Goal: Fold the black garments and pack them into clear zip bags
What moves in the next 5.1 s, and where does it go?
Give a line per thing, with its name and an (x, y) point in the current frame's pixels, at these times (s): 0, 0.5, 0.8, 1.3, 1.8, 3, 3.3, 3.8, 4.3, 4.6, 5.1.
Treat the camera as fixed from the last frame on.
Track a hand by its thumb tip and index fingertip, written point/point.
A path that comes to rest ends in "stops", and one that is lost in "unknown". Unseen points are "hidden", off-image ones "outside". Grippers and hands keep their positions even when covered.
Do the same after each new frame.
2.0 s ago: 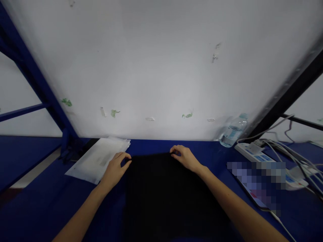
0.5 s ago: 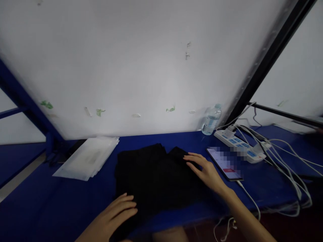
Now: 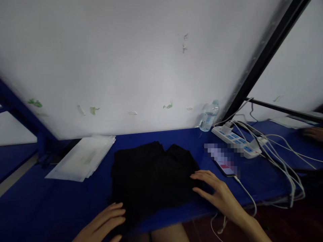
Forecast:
black garment: (150, 183) (151, 181) (151, 173) (153, 172) (152, 172) (138, 171) (139, 170) (144, 171) (137, 172) stops
right hand: (194, 187)/(190, 177) (194, 170)/(191, 171) (178, 146)/(181, 149) (188, 153)/(190, 157) (187, 152)/(190, 158) (141, 169)/(144, 167) (157, 157)/(164, 155) (165, 155)/(170, 155) (116, 191)/(122, 169) (118, 200)/(121, 180) (140, 163)/(146, 163)

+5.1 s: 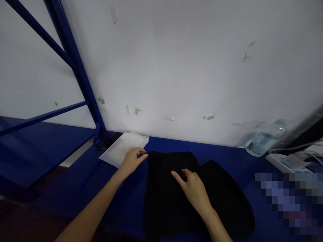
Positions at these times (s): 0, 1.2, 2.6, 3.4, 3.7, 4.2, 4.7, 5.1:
black garment: (172, 180) (193, 191) (180, 179) (176, 168) (175, 166) (170, 167) (174, 170) (173, 172)
clear zip bag: (124, 149) (163, 167) (175, 164) (174, 166) (173, 165) (169, 166) (174, 169) (172, 171)
left hand: (146, 154)/(146, 153) (171, 177)/(169, 178) (166, 176)/(167, 179) (165, 180)/(166, 185) (178, 181)/(175, 184) (193, 174)/(194, 174) (156, 186)/(155, 193) (153, 163)/(152, 171)
right hand: (176, 170)/(180, 172) (194, 206)/(196, 196) (189, 174)/(182, 176) (183, 175)/(179, 175) (203, 175)/(199, 170) (199, 176)/(194, 171) (198, 176)/(197, 180) (197, 176)/(196, 179)

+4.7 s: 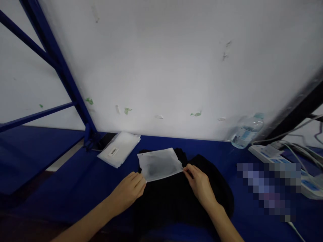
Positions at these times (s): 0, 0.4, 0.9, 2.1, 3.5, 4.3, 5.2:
black garment: (160, 166) (160, 168) (161, 169) (213, 150) stops
black garment: hidden hidden hidden (164, 183) (168, 185) (171, 185) (173, 180)
clear zip bag: (160, 165) (160, 167) (161, 169) (213, 150) stops
left hand: (144, 183)/(144, 189) (141, 160)/(141, 169) (148, 165)/(147, 171) (139, 150)/(140, 148) (136, 212)/(144, 198) (127, 189)/(129, 189) (140, 163)/(138, 162)
right hand: (185, 170)/(184, 174) (184, 171)/(183, 174) (178, 161)/(179, 167) (178, 148)/(176, 147) (206, 181)/(198, 177) (219, 197)/(220, 199) (216, 171)/(216, 176)

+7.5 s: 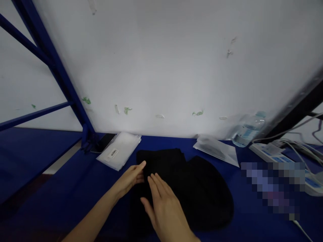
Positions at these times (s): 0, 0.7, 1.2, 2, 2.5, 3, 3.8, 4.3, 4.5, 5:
black garment: (161, 180) (162, 178) (163, 178) (170, 183) (168, 177) (169, 171) (163, 162) stops
clear zip bag: (119, 150) (119, 150) (119, 150) (160, 162) (164, 162) (164, 160) (160, 162) stops
left hand: (146, 162)/(148, 171) (140, 161)/(140, 156) (129, 148)/(127, 152) (160, 182)/(164, 184) (158, 176)/(161, 180) (162, 177)/(163, 180) (161, 177)/(163, 182) (165, 181)/(162, 184) (178, 173)/(177, 171) (163, 178)/(168, 178)
right hand: (145, 195)/(146, 177) (164, 170)/(169, 168) (160, 174)/(164, 172) (177, 180)/(171, 170) (173, 181)/(166, 171) (178, 177)/(175, 180) (170, 171)/(164, 169) (188, 169)/(181, 163) (186, 168)/(181, 166) (186, 167)/(185, 172)

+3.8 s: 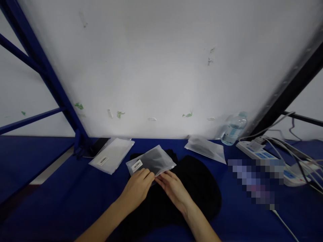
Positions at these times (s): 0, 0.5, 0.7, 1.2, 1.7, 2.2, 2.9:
black garment: (154, 163) (153, 163) (152, 164) (153, 164) (153, 170) stops
clear zip bag: (151, 163) (151, 164) (150, 164) (152, 165) (150, 171) stops
left hand: (152, 178)/(154, 183) (156, 182)/(154, 185) (169, 174)/(169, 171) (155, 179)/(160, 178) (135, 193)/(138, 185) (134, 184)/(139, 170) (132, 189)/(132, 186)
right hand: (160, 171)/(155, 170) (178, 169)/(172, 163) (177, 168)/(172, 167) (176, 167)/(176, 172) (178, 166)/(175, 166) (159, 162)/(166, 165) (162, 162)/(170, 167)

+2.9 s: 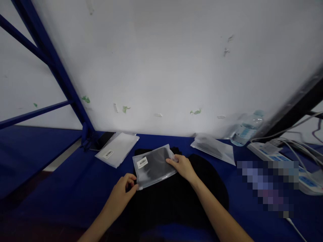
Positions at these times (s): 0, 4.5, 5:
black garment: (156, 166) (215, 144) (215, 144)
clear zip bag: (155, 166) (213, 144) (213, 144)
right hand: (167, 158)/(175, 165) (174, 150)/(171, 149) (175, 150)/(172, 149)

